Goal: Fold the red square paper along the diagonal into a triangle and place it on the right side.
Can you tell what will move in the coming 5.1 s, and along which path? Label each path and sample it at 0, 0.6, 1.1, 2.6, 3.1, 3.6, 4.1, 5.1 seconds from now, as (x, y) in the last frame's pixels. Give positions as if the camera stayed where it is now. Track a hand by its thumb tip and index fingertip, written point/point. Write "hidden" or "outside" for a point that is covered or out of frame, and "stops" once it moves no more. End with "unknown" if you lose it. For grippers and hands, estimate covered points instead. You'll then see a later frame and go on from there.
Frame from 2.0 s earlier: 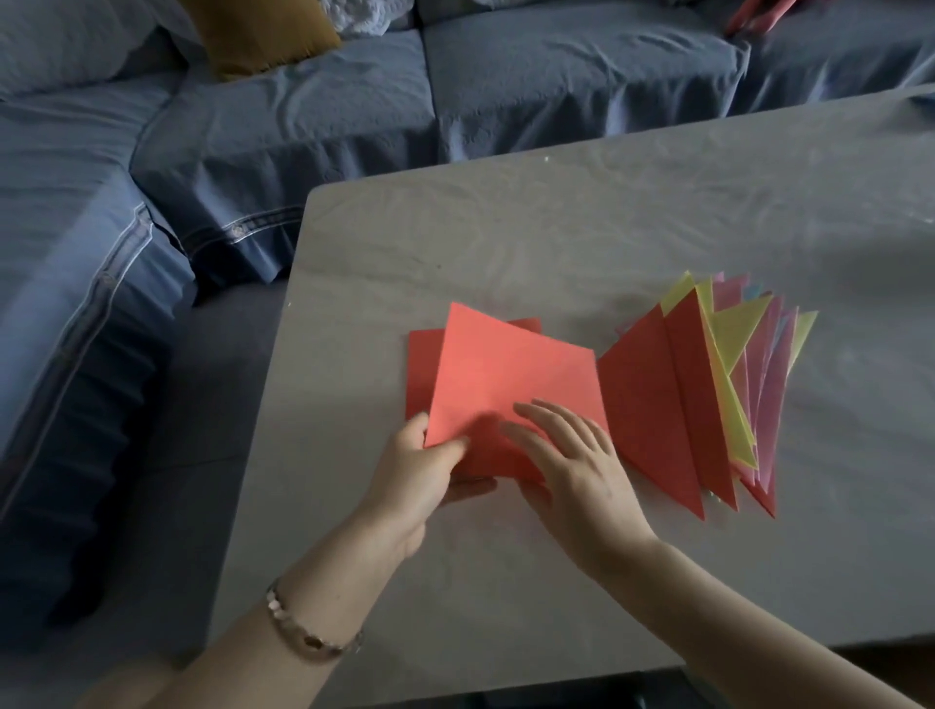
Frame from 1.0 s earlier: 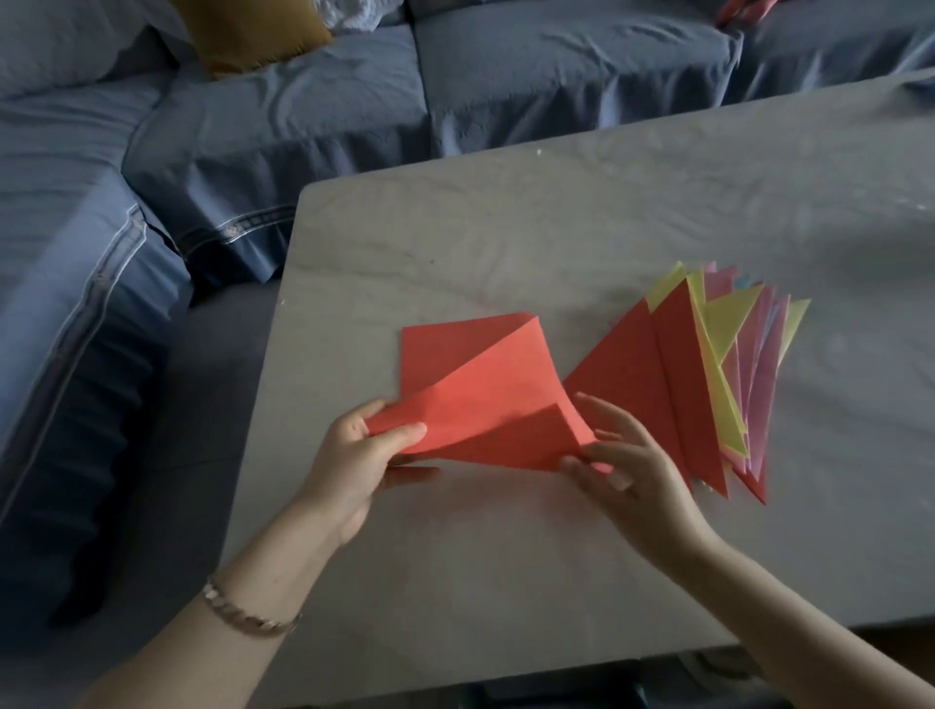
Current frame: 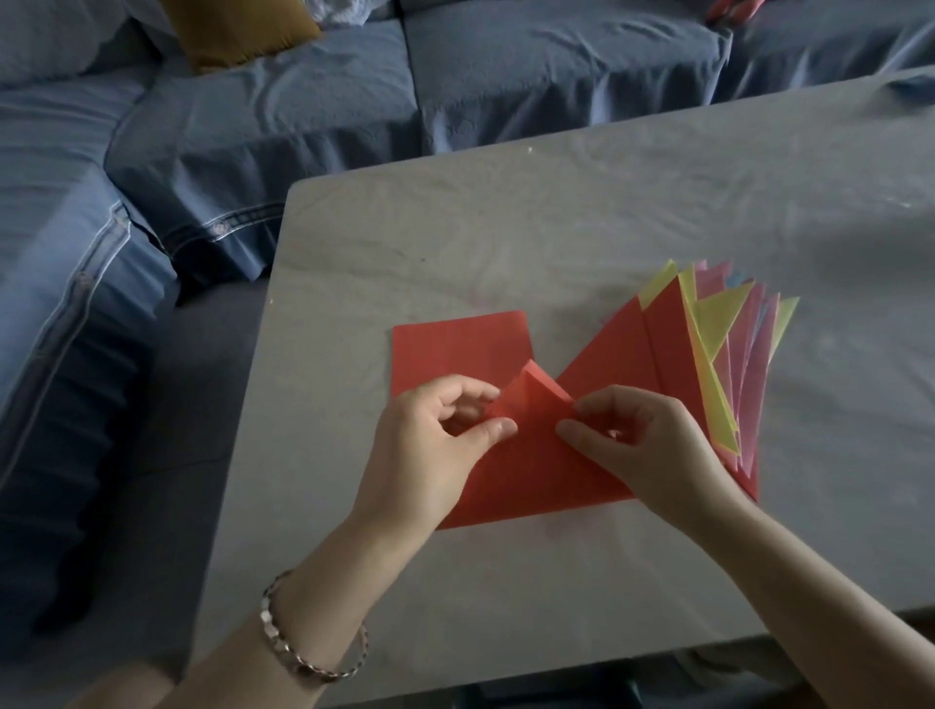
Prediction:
red paper sheet: (529, 460) (541, 445) (550, 455) (551, 469) (543, 487) (518, 472) (491, 452) (498, 454)
left hand: (519, 422)/(513, 399) (524, 405)/(517, 368) (528, 402)/(528, 375) (536, 414)/(538, 390) (533, 425)/(533, 403) (470, 431)/(463, 416) (445, 442)/(448, 437) (443, 442)/(446, 436)
right hand: (551, 423)/(563, 421) (561, 398)/(569, 401) (567, 407)/(582, 403) (570, 408)/(566, 391) (560, 416)/(551, 401) (509, 410)/(495, 396) (514, 473)/(510, 457) (516, 446)/(522, 371)

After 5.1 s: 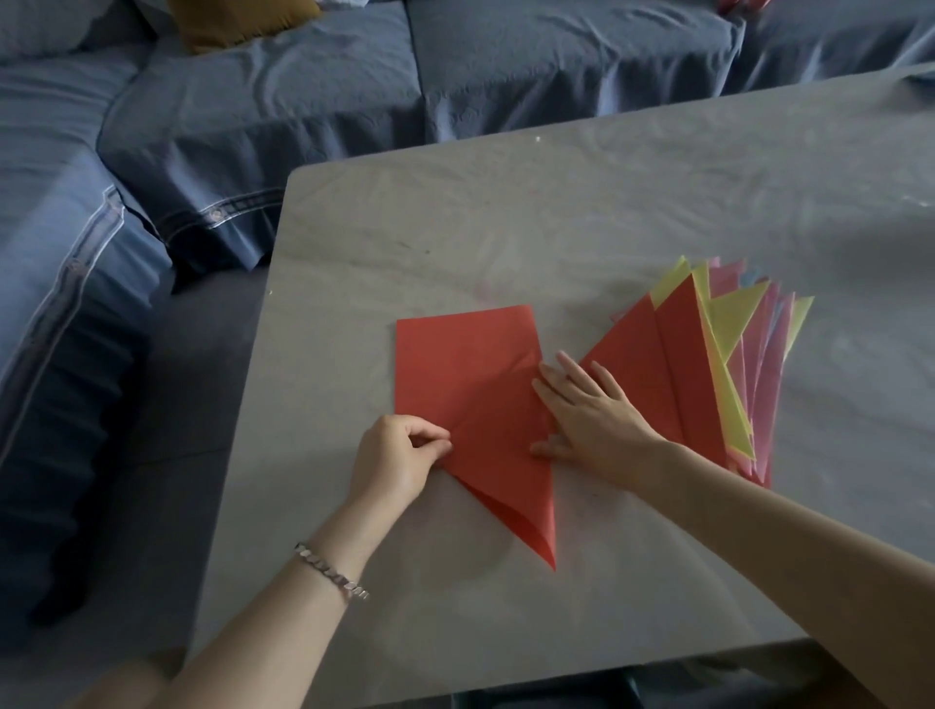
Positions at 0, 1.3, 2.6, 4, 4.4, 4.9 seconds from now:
red paper sheet: (505, 453) (644, 391) (676, 374) stops
red paper sheet: (462, 365) (476, 376) (512, 439) (565, 482) (569, 486) (568, 492)
left hand: (449, 440)/(452, 435) (452, 416)/(396, 382) (427, 454)/(440, 427) (537, 432)/(545, 413) (538, 432)/(544, 406) (532, 437)/(547, 409)
right hand: (524, 445)/(530, 369) (678, 436)/(663, 377) (561, 444)/(569, 446) (587, 437)/(583, 414) (591, 437)/(589, 408) (588, 437)/(587, 419)

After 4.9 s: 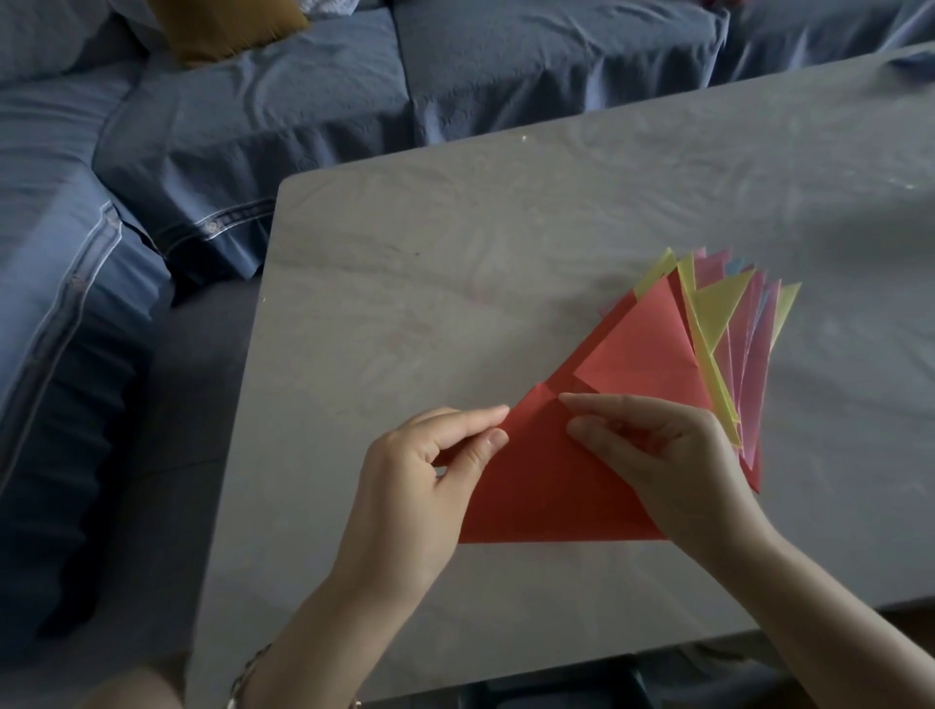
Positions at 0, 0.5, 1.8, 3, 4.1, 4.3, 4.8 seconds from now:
red paper sheet: (544, 482) (544, 490) (506, 462) (486, 444) (460, 425) (454, 393) (458, 388)
left hand: (510, 430)/(523, 402) (499, 440)/(513, 406) (457, 417)/(460, 421) (429, 434)/(428, 435) (433, 375)/(434, 372) (436, 318)/(432, 284) (463, 460)/(449, 440)
right hand: (565, 428)/(562, 410) (558, 438)/(554, 413) (483, 417)/(476, 399) (489, 363)/(489, 340) (544, 540)/(535, 539) (527, 490)/(512, 459) (467, 459)/(458, 397)

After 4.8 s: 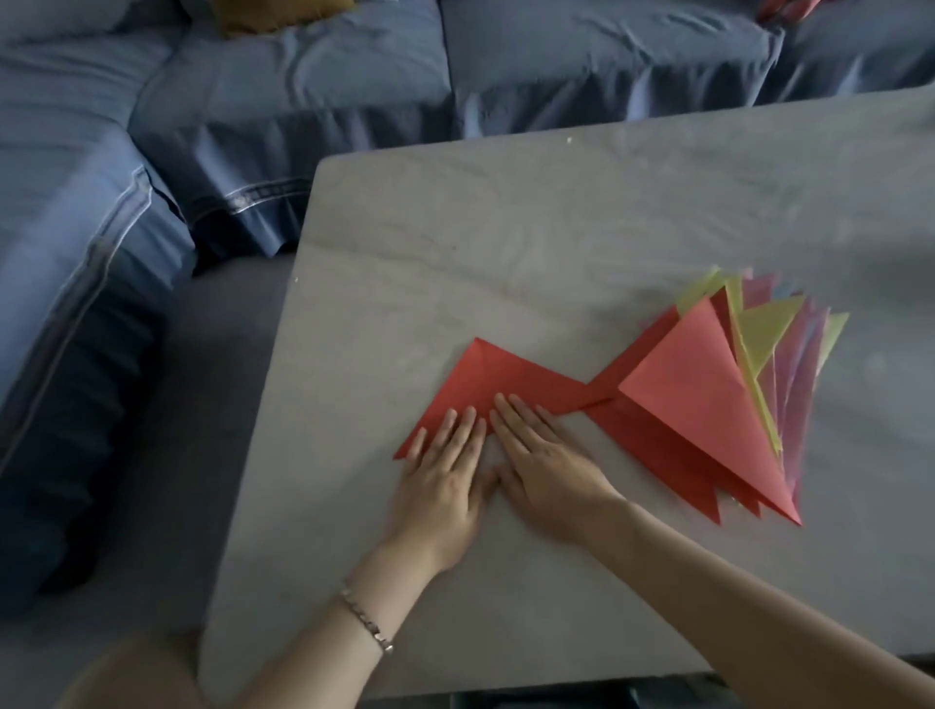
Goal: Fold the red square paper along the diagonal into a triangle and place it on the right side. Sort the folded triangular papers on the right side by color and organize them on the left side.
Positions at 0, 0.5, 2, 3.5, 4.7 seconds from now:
red paper sheet: (695, 398) (695, 398) (670, 405) (448, 411) (458, 423)
red paper sheet: (489, 387) (492, 399) (461, 334) stops
left hand: (492, 461)/(475, 439) (435, 480)/(429, 457) (481, 376)/(478, 343) (458, 490)/(449, 449) (369, 456)/(363, 463)
right hand: (499, 461)/(489, 396) (586, 447)/(609, 386) (698, 450)/(750, 382) (472, 508)/(475, 469) (544, 515)/(571, 487)

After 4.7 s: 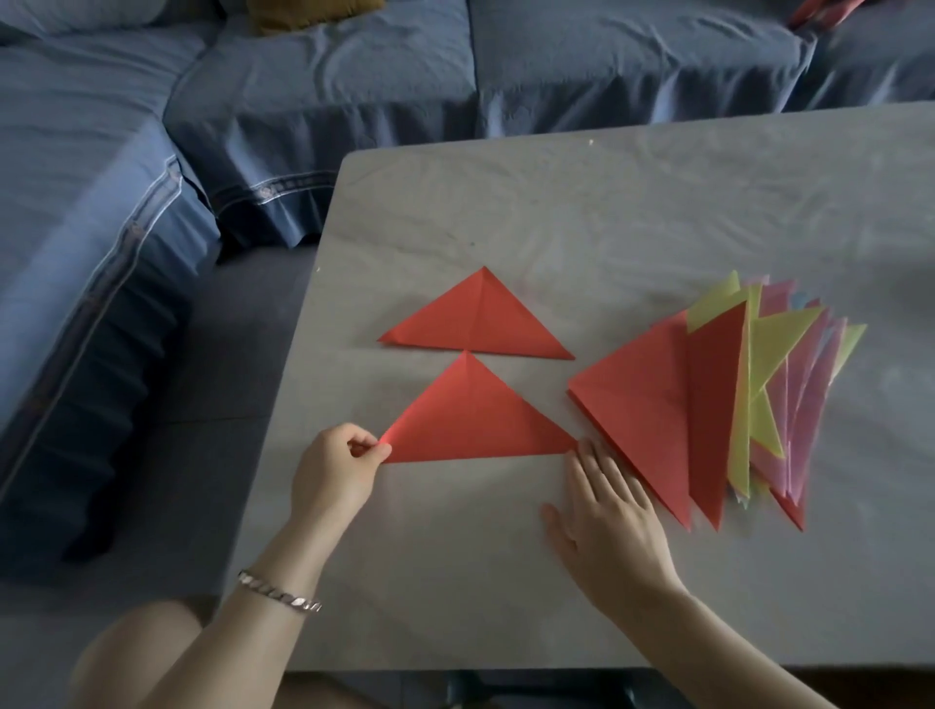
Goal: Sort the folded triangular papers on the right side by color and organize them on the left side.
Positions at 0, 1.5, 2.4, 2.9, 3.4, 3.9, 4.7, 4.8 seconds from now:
red paper sheet: (470, 417) (455, 294) stops
red paper triangle: (643, 406) (617, 399) (513, 430) (482, 424) (481, 436) (485, 433) (469, 310) (466, 312)
red paper triangle: (713, 402) (713, 402) (713, 402) (713, 402) (713, 402) (713, 402) (697, 405) (689, 405)
left hand: (383, 444)/(377, 450) (555, 424)/(549, 414) (423, 453)/(432, 434) (450, 506)/(457, 466) (404, 495)/(386, 461) (435, 449)/(390, 409) (422, 331)/(390, 308) (483, 384)/(469, 360)
right hand: (551, 510)/(579, 485) (613, 471)/(602, 439) (585, 497)/(562, 474) (470, 517)/(481, 471) (533, 533)/(557, 486) (573, 511)/(579, 492) (676, 472)/(695, 425) (662, 484)/(692, 424)

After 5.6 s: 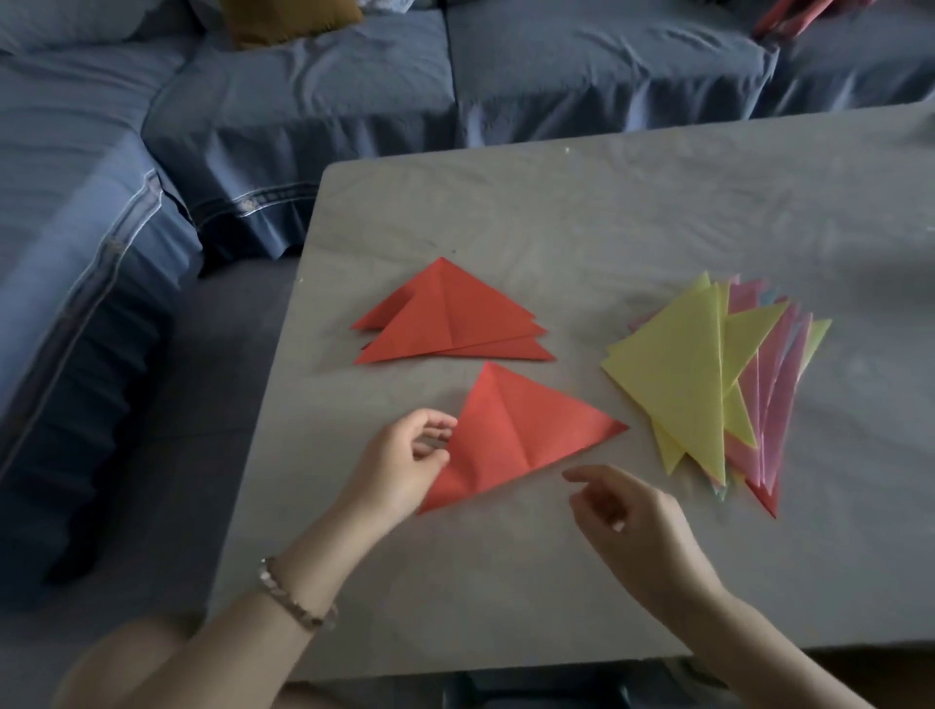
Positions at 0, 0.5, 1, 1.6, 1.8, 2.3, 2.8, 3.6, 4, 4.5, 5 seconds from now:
red paper triangle: (507, 434) (474, 401) (471, 410) (472, 409) (472, 418) (462, 328) (449, 325) stops
yellow paper triangle: (678, 373) (678, 373) (678, 373) (678, 373) (678, 373) (678, 373) (665, 367) (483, 417) (480, 402) (480, 407) (484, 416)
left hand: (438, 451)/(456, 426) (470, 478)/(472, 442) (438, 497)/(424, 455) (397, 443)/(362, 420) (423, 453)/(385, 423) (390, 355)/(383, 376) (468, 400)/(457, 372) (427, 429)/(417, 386) (469, 484)/(463, 450) (403, 462)/(384, 433) (416, 418)/(407, 422)
right hand: (570, 500)/(555, 482) (478, 458)/(480, 427) (523, 479)/(548, 441) (572, 484)/(577, 409) (569, 472)/(576, 416) (612, 461)/(604, 426) (683, 459)/(676, 409) (534, 488)/(520, 453) (486, 485)/(494, 451) (571, 482)/(592, 456) (573, 484)/(571, 456)

